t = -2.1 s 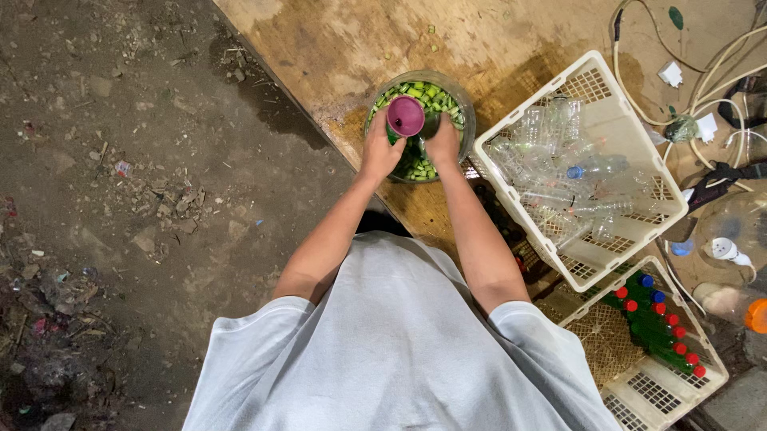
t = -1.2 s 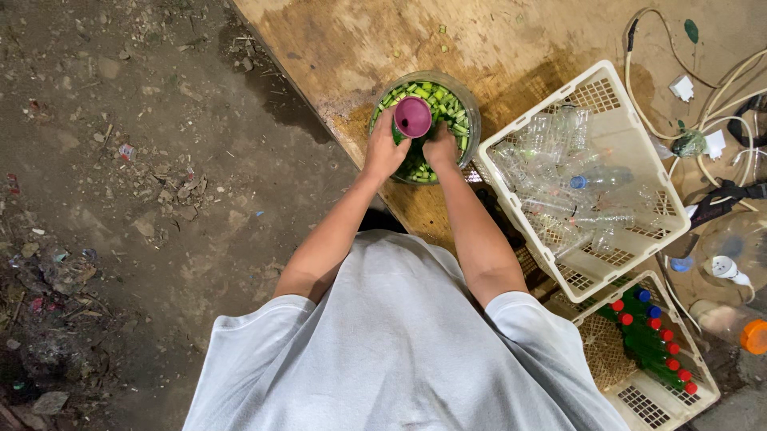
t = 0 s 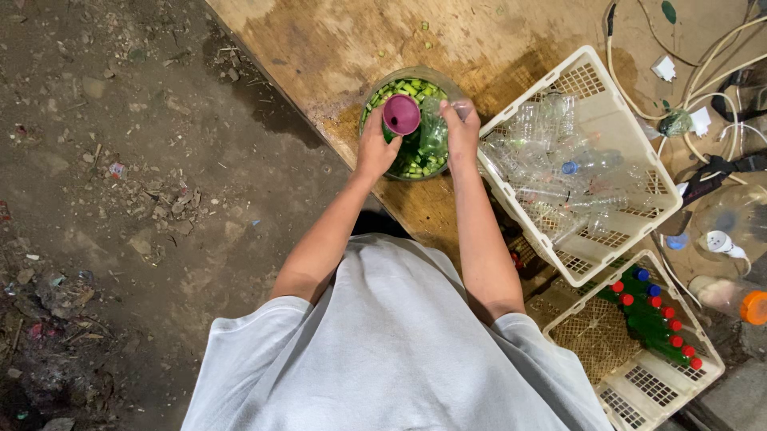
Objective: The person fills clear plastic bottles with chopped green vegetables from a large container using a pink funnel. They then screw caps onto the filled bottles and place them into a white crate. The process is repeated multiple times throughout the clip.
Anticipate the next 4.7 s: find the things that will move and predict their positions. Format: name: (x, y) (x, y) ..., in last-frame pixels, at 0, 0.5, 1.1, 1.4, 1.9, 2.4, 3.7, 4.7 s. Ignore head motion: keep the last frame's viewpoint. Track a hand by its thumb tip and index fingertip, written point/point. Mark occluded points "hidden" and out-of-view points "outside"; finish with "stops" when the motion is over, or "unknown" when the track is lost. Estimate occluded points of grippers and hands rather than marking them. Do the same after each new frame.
pink funnel: (401, 115) (402, 116) (404, 116) (403, 116) (404, 116) (404, 115) (403, 116) (417, 111)
right hand: (444, 103)/(446, 108) (450, 98)/(447, 114) (434, 94)/(454, 103) (430, 99)/(451, 104) (427, 101)/(448, 103) (423, 101)/(446, 101) (444, 96)/(451, 104) (429, 115)/(422, 115)

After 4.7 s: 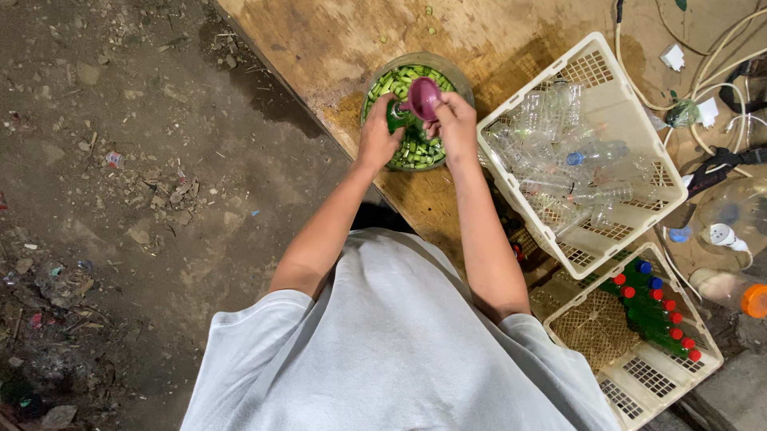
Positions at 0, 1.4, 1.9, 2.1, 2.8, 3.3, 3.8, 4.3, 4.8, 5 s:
pink funnel: (423, 98) (403, 117) stops
small plastic bottle of green liquid: (397, 116) (417, 121) (503, 175) (514, 202) (494, 226) (488, 221) stops
red bottle cap: hidden hidden hidden hidden hidden hidden (469, 226) (478, 224) (488, 222) (492, 221)
left hand: (401, 128)/(394, 96) (424, 130)/(420, 103) (506, 187)/(515, 161) (519, 212)/(528, 189) (496, 238)/(509, 217) (489, 232)/(500, 212) (490, 228)/(501, 210) (481, 225)/(492, 207) (481, 227)/(493, 209) (482, 228)/(497, 211)
right hand: (436, 102)/(428, 102) (447, 132)/(442, 126) (506, 189)/(502, 184) (519, 213)/(515, 208) (489, 238)/(489, 234) (464, 240)/(471, 227) (463, 233)/(467, 230) (461, 235)/(472, 226) (480, 225)/(485, 223) (497, 222)/(499, 216)

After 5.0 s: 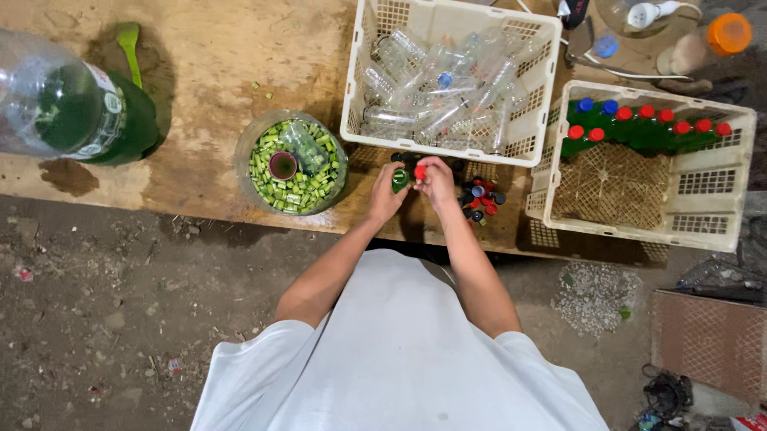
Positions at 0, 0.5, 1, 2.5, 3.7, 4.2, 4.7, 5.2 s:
small plastic bottle of green liquid: (399, 180) (410, 177) (409, 171) (411, 178) (441, 185) (452, 200) (508, 232) (574, 228)
red bottle cap: (421, 172) (411, 167) (412, 162) (425, 172) (451, 181) (465, 202) (530, 236) (602, 228)
left hand: (406, 186)/(401, 164) (417, 184)/(413, 157) (415, 176)/(416, 145) (424, 190)/(421, 160) (444, 190)/(448, 171) (457, 204)/(459, 189) (509, 237)/(511, 217) (574, 234)/(576, 212)
right hand: (426, 170)/(421, 164) (417, 164)/(408, 162) (414, 171)/(409, 150) (415, 178)/(423, 169) (437, 181)/(454, 175) (444, 201)/(473, 199) (513, 229)/(529, 231) (579, 226)/(599, 218)

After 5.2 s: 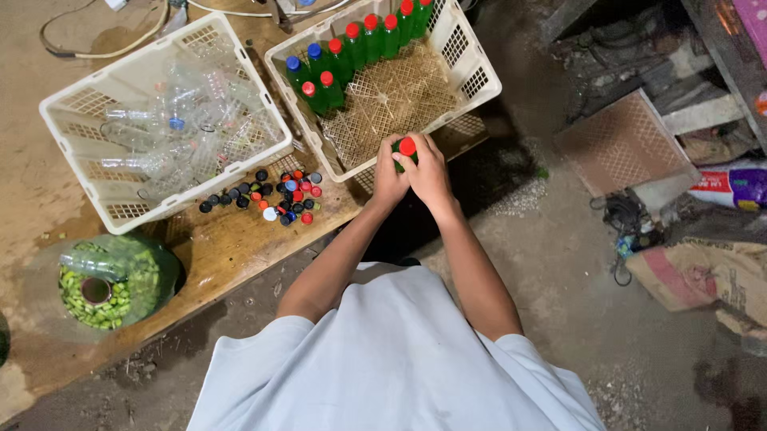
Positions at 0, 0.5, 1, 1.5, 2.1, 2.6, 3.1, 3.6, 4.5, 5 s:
small plastic bottle of green liquid: (403, 156) (404, 116) (398, 93) (400, 73) (405, 65) (400, 56) stops
red bottle cap: (407, 146) (407, 107) (403, 84) (401, 63) (405, 54) (396, 45) stops
left hand: (414, 158)/(400, 138) (414, 117)/(401, 99) (407, 100)/(391, 73) (405, 73)/(390, 77) (409, 74)/(399, 64) (409, 75)/(396, 66) (405, 67)/(397, 48) (335, 115)/(327, 104) (223, 238)/(215, 233) (189, 234)/(180, 228)
right hand: (396, 155)/(408, 135) (399, 113)/(407, 92) (396, 91)/(402, 67) (399, 66)/(399, 44) (405, 58)/(403, 40) (407, 68)/(414, 43) (408, 43)/(403, 25) (340, 102)/(330, 95) (221, 225)/(213, 225) (189, 220)/(182, 221)

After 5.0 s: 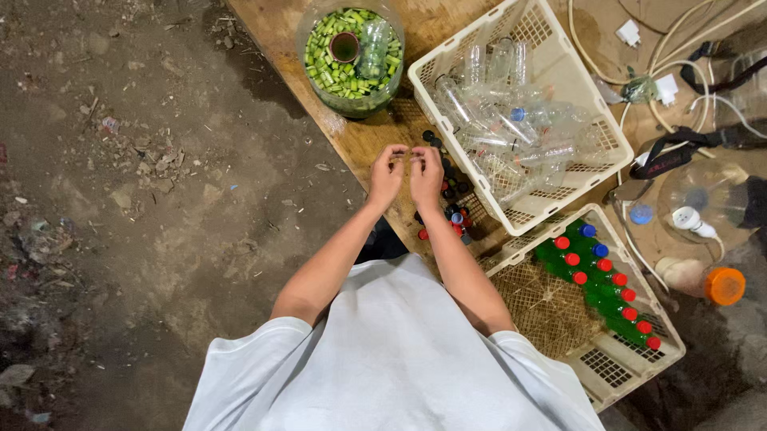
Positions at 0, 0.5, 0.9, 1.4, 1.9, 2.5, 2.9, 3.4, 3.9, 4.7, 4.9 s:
pink funnel: (344, 47) (344, 47) (344, 47) (344, 47) (344, 47) (344, 47) (344, 47) (344, 47) (344, 47) (361, 65) (356, 61)
empty clear plastic bottle: hidden hidden hidden (536, 165) (526, 161) (536, 148) (503, 124) (392, 83) (331, 64) stops
left hand: (400, 160)/(405, 149) (443, 165)/(453, 156) (486, 180)/(498, 175) (522, 164)/(539, 141) (510, 168)/(525, 143) (528, 169)/(533, 136) (507, 142)/(501, 122) (406, 97)/(392, 79) (345, 72)/(331, 46) (343, 73)/(332, 43) (341, 70)/(330, 40)
right hand: (417, 160)/(414, 153) (461, 168)/(462, 162) (491, 190)/(497, 182) (503, 181)/(509, 175) (501, 177)/(516, 167) (529, 169)/(532, 163) (509, 142)/(507, 136) (421, 96)/(414, 90) (375, 77)/(375, 66) (371, 76)/(377, 77) (368, 69)/(374, 67)

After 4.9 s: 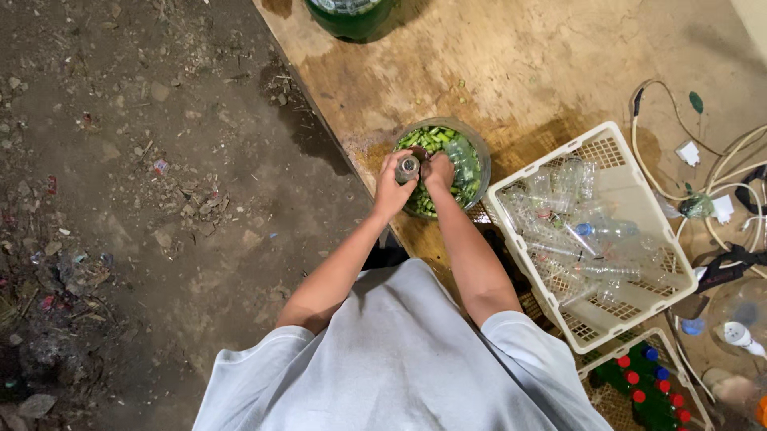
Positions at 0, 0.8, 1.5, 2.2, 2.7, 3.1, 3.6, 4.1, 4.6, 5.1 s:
pink funnel: (418, 156) (450, 162) (453, 166) (428, 164) (432, 171) stops
clear cut-bottle scoop: (459, 159) hidden hidden (458, 169) (459, 176) (459, 176) (460, 176) (460, 175) (462, 180) (458, 193)
empty clear plastic bottle: (406, 170) (427, 172) (426, 173) (417, 175) (418, 180) stops
left hand: (416, 178)/(410, 152) (429, 186)/(432, 156) (430, 188)/(432, 159) (430, 179)/(428, 152) (432, 180)/(428, 155) stops
right hand: (427, 163)/(433, 161) (470, 166)/(474, 166) (467, 171)/(472, 173) (454, 187)/(474, 165) (444, 188)/(457, 173) (437, 196)/(449, 172) (436, 184)/(454, 173) (449, 191)/(464, 162) (448, 185)/(464, 170) (453, 184)/(460, 179)

